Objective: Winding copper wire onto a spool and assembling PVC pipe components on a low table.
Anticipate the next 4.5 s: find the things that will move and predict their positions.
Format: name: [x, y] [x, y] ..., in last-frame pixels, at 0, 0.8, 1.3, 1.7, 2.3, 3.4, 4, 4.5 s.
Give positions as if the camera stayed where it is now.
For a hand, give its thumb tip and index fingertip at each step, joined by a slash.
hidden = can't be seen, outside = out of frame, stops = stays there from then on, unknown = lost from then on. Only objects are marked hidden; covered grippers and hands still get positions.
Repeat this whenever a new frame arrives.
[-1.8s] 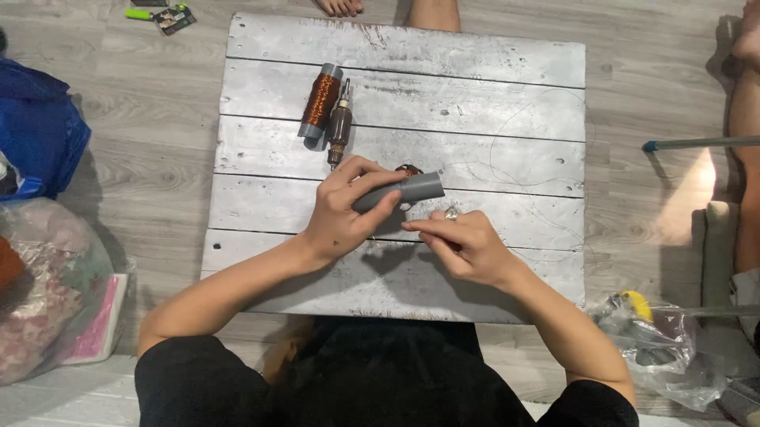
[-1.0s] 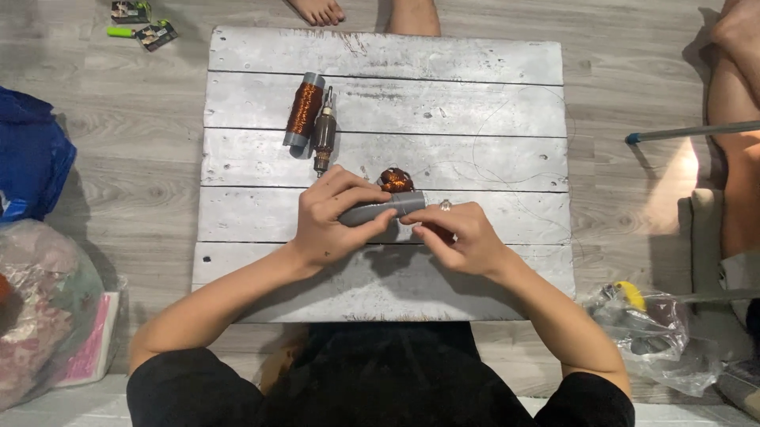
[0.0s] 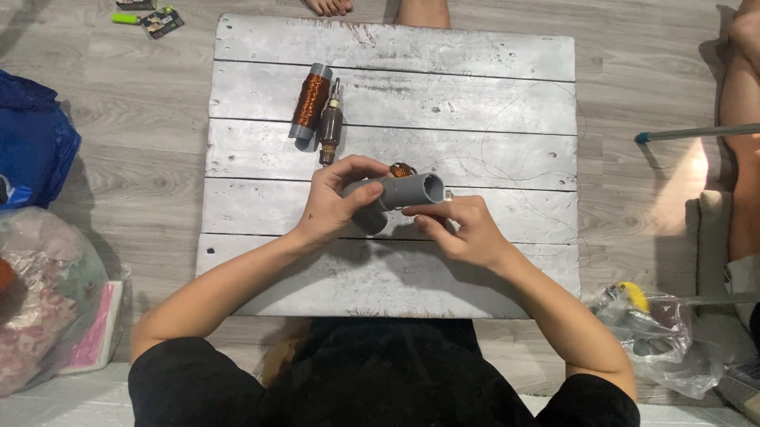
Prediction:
grey PVC pipe: [394, 192] [402, 197] [385, 171] [383, 172] [380, 179] [389, 199] [388, 255] [389, 201]
thin copper wire strand: [401, 210] [427, 214] [454, 218] [471, 223] [409, 232] [397, 213] [406, 243] [399, 229]
left hand: [386, 186]/[387, 169] [396, 190]/[398, 179] [379, 164]/[385, 157] [389, 179]/[391, 165] [371, 176]/[368, 167] [395, 209]/[397, 195] [387, 262]/[399, 251] [389, 210]/[400, 198]
right hand: [421, 217]/[407, 213] [420, 206]/[417, 207] [457, 207]/[458, 217] [474, 225]/[472, 225] [411, 234]/[412, 232] [413, 232]/[397, 221] [409, 243]/[424, 244] [418, 234]/[408, 234]

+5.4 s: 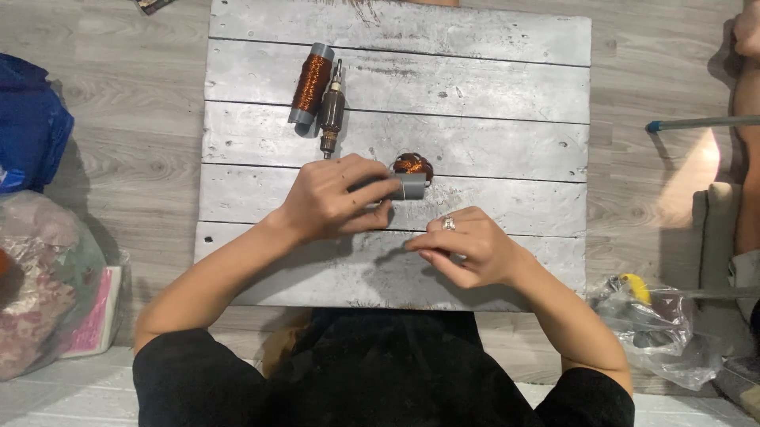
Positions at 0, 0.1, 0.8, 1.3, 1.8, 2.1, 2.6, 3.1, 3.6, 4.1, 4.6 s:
grey PVC pipe: [382, 187] [386, 184] [388, 198] [388, 272] [381, 191] [391, 250] [393, 194] [402, 244] [393, 194] [388, 219] [398, 262]
thin copper wire strand: [405, 243] [393, 243] [413, 223] [417, 229] [401, 239] [427, 231] [417, 221] [428, 210] [418, 229] [444, 221] [442, 225]
left hand: [387, 198]/[392, 190] [388, 195]/[393, 181] [391, 208]/[396, 205] [388, 277]/[399, 271] [383, 202]/[385, 184] [390, 257]/[398, 246] [400, 206]/[407, 198] [404, 242]/[415, 235] [402, 209]/[400, 190] [397, 231]/[400, 221] [401, 274]/[409, 257]
right hand: [424, 250]/[414, 252] [418, 249]/[400, 249] [424, 224]/[413, 229] [423, 223]/[412, 232] [415, 242]/[404, 249] [431, 224]/[422, 238] [426, 221]/[416, 224] [438, 202]/[427, 207] [433, 226]/[419, 231] [451, 210]/[442, 235] [444, 214]/[445, 239]

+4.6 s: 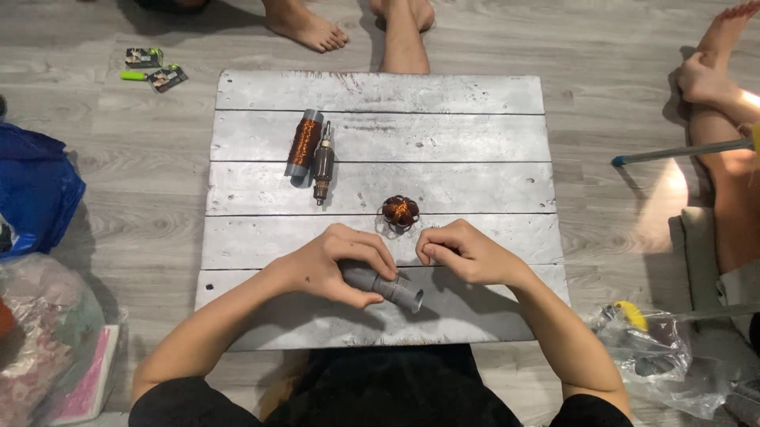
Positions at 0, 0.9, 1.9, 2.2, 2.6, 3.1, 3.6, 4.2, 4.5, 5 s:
grey PVC pipe: [382, 287] [367, 275] [362, 216] [370, 287] [360, 216] [372, 279] [351, 209] [384, 290] [375, 245] [364, 212]
thin copper wire strand: [422, 254] [431, 250] [414, 265] [422, 249] [406, 267] [415, 271] [400, 254] [399, 255] [409, 230] [390, 226]
left hand: [386, 299]/[392, 283] [371, 287]/[374, 276] [370, 225]/[366, 207] [369, 301]/[376, 277] [370, 223]/[369, 208] [377, 292]/[383, 277] [364, 216]/[357, 196] [387, 299]/[392, 281] [386, 254]/[385, 246] [370, 221]/[367, 182]
right hand: [423, 244]/[426, 266] [444, 249]/[450, 266] [421, 253]/[416, 275] [429, 239]/[432, 260] [417, 255]/[408, 276] [416, 265]/[413, 285] [415, 243]/[401, 262] [401, 243]/[395, 262] [416, 228]/[406, 232] [409, 243]/[390, 225]

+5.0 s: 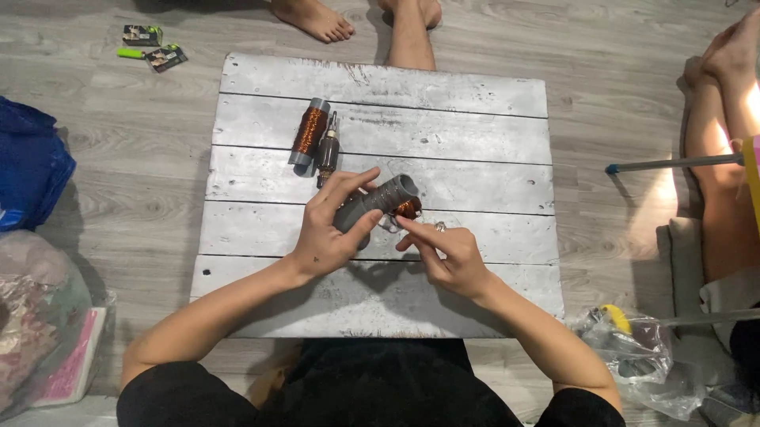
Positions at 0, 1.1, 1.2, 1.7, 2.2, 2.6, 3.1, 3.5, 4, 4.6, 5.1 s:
grey PVC pipe: [374, 203] [367, 204] [367, 205] [385, 262] [379, 228] [374, 213] [387, 266] [372, 242] [376, 227] [374, 222] [381, 269]
thin copper wire strand: [397, 218] [399, 231] [397, 236] [407, 232] [401, 236] [387, 238] [397, 239] [401, 239] [386, 248] [397, 246] [402, 251]
left hand: [379, 212]/[378, 173] [362, 206]/[373, 182] [360, 206]/[371, 181] [386, 274]/[387, 242] [393, 238]/[390, 229] [378, 220]/[375, 204] [390, 276]/[392, 259] [390, 246]/[386, 239] [382, 234]/[381, 212] [387, 232]/[390, 227] [391, 283]/[401, 273]
right hand: [415, 236]/[397, 218] [408, 231]/[400, 234] [406, 235]/[397, 237] [410, 228]/[407, 228] [406, 241]/[397, 239] [405, 251]/[389, 243] [407, 241]/[401, 238] [409, 238]/[409, 238] [397, 254]/[393, 254] [406, 252]/[398, 255] [410, 251]/[403, 254]

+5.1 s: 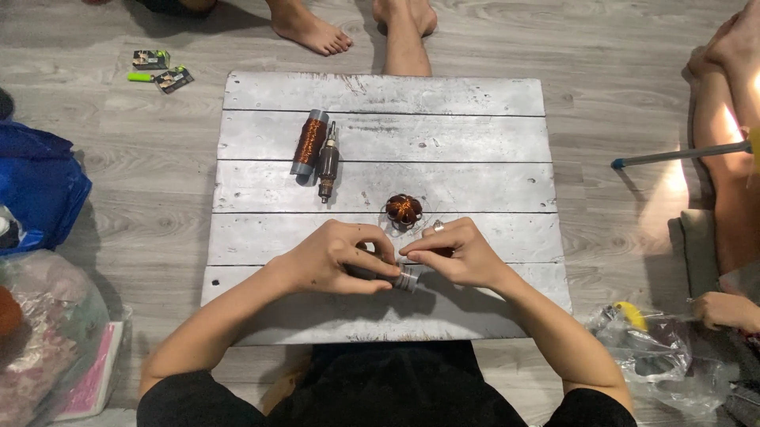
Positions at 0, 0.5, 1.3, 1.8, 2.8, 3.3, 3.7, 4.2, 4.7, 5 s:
grey PVC pipe: [380, 272] [386, 217] [394, 252] [392, 247] [392, 283] [380, 236] [378, 235] [391, 252] [382, 229] [401, 276]
thin copper wire strand: [401, 254] [401, 237] [420, 241] [407, 251] [417, 256] [404, 251] [412, 245] [416, 240] [393, 244] [409, 256]
left hand: [391, 285]/[400, 275] [395, 223]/[397, 207] [408, 258]/[410, 256] [398, 255]/[393, 239] [397, 292]/[396, 279] [389, 241]/[383, 228] [376, 262]/[372, 223] [394, 264]/[399, 250] [387, 236]/[383, 212] [403, 283]/[409, 271]
right hand: [408, 254]/[402, 256] [414, 245]/[401, 243] [428, 244]/[421, 247] [417, 258]/[419, 258] [416, 252]/[422, 260] [406, 252]/[399, 256] [423, 238]/[414, 246] [426, 232]/[419, 240] [410, 247]/[402, 248] [414, 251]/[411, 256]

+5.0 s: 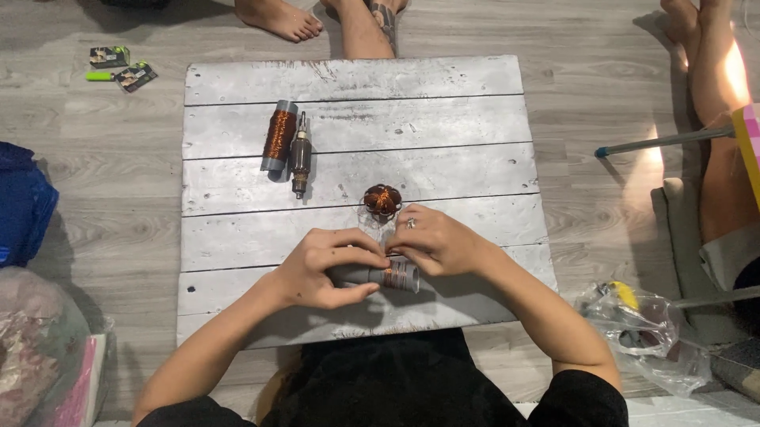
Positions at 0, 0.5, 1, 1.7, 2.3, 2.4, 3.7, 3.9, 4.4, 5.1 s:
grey PVC pipe: [378, 274] [361, 221] [371, 263] [360, 228] [368, 243] [361, 225] [356, 222] [341, 218] [367, 282] [346, 220]
thin copper wire strand: [387, 251] [393, 241] [393, 233] [383, 248] [398, 233] [394, 241] [393, 249] [386, 266] [401, 225] [371, 253]
left hand: [380, 282]/[386, 268] [364, 236]/[369, 225] [371, 268]/[379, 254] [362, 236]/[361, 217] [373, 253]/[375, 247] [364, 236]/[368, 229] [361, 234]/[373, 211] [348, 224]/[346, 195] [372, 295]/[383, 274] [364, 230]/[346, 201]
right hand: [392, 246]/[390, 251] [398, 241]/[393, 245] [400, 225]/[394, 237] [392, 243]/[388, 254] [399, 231]/[401, 238] [394, 239]/[392, 247] [398, 250]/[395, 253] [394, 285]/[388, 273] [405, 220]/[404, 235] [380, 262]/[373, 265]

